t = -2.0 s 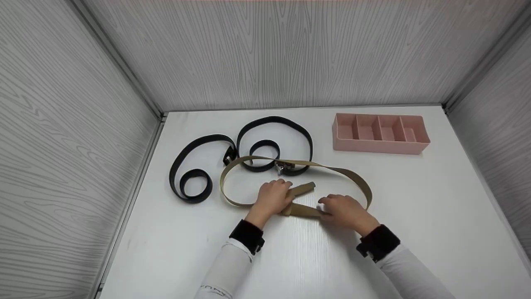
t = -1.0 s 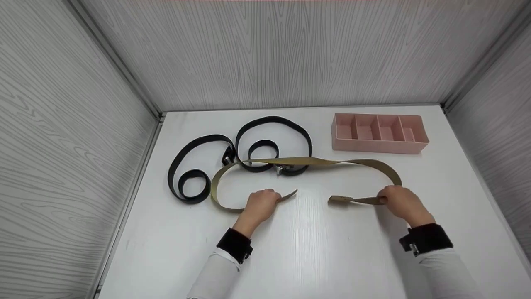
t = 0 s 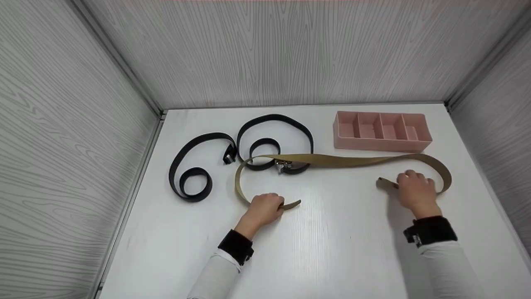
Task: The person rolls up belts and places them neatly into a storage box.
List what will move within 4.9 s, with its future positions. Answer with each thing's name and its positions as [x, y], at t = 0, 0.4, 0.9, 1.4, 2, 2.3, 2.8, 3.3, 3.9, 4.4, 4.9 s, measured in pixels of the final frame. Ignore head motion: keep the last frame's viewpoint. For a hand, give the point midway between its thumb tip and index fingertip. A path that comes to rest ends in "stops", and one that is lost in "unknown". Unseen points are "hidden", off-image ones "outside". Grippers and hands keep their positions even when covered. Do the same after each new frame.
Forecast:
left hand: [276, 204] [278, 204] [278, 204] [279, 204] [286, 205] [276, 214] [291, 200] [289, 180] [285, 186] [286, 189] [291, 188]
right hand: [388, 179] [326, 164] [325, 160] [325, 169] [298, 198] [303, 192] [300, 194] [300, 185] [306, 191] [311, 193] [307, 187]

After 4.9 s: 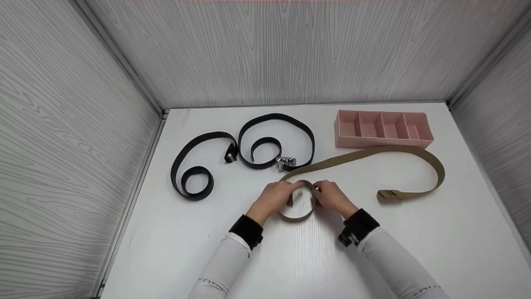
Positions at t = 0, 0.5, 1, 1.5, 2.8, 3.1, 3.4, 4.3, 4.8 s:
khaki canvas belt: [342, 159] [342, 158] [344, 158] [339, 172] [347, 167] [346, 168] [348, 167] [347, 162] [347, 160]
left hand: [292, 187] [286, 197] [281, 198] [271, 195] [265, 195] [271, 198] [279, 203] [272, 187] [276, 190]
right hand: [308, 186] [306, 190] [324, 165] [337, 166] [322, 168] [284, 195] [287, 193] [288, 205] [287, 204]

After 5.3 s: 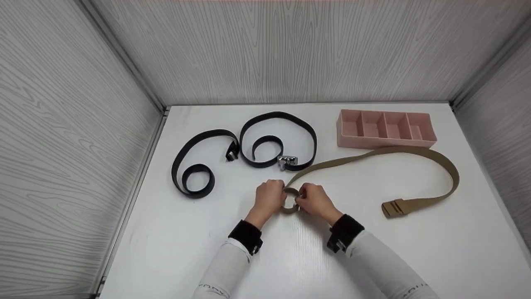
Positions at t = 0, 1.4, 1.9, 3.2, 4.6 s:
khaki canvas belt: [348, 160] [352, 164] [354, 163] [360, 161] [348, 156]
left hand: [279, 188] [291, 187] [290, 188] [291, 189] [274, 183]
right hand: [294, 193] [297, 188] [300, 188] [308, 193] [344, 178]

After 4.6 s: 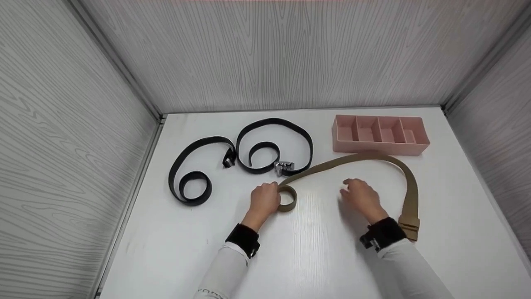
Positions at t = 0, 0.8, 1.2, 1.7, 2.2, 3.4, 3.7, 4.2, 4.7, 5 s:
khaki canvas belt: [344, 160] [343, 160] [347, 158] [345, 155] [346, 158] [347, 166] [347, 168] [349, 171] [347, 173] [348, 175]
left hand: [272, 189] [259, 188] [264, 189] [271, 193] [275, 191] [284, 193] stops
right hand: [340, 183] [408, 181] [319, 187] [287, 192] [290, 194] [293, 190] stops

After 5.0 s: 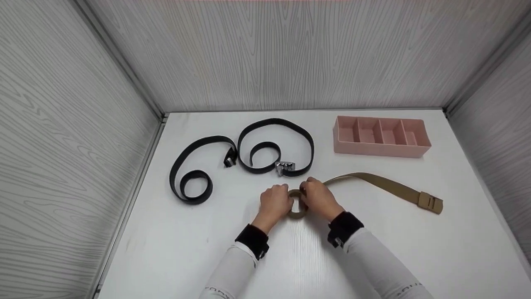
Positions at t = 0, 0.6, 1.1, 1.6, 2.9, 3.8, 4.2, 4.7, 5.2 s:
khaki canvas belt: [348, 176] [348, 182] [348, 184] [344, 187] [332, 198] [323, 202] [319, 204] [316, 206] [314, 208]
left hand: [283, 193] [285, 193] [286, 193] [289, 195] [290, 195] [295, 194] [293, 196] stops
right hand: [297, 189] [302, 190] [303, 189] [298, 191] [307, 194] [306, 195] [311, 196] stops

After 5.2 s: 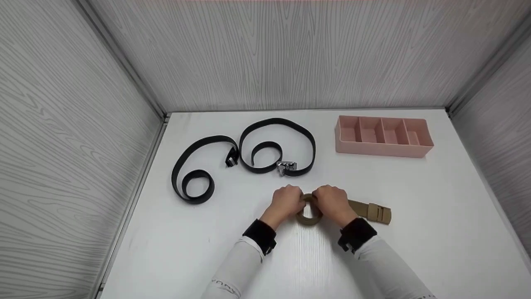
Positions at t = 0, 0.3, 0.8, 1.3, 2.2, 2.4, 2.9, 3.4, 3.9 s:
khaki canvas belt: [315, 208] [314, 208] [313, 206] [313, 207] [312, 206] [311, 206] [311, 207] [311, 191] [310, 187]
left hand: [297, 199] [296, 197] [296, 195] [297, 195] [298, 194] [297, 194] [298, 192] [298, 175] [296, 167]
right hand: [311, 196] [310, 196] [310, 194] [311, 194] [313, 193] [316, 194] [314, 196] [314, 181] [309, 177]

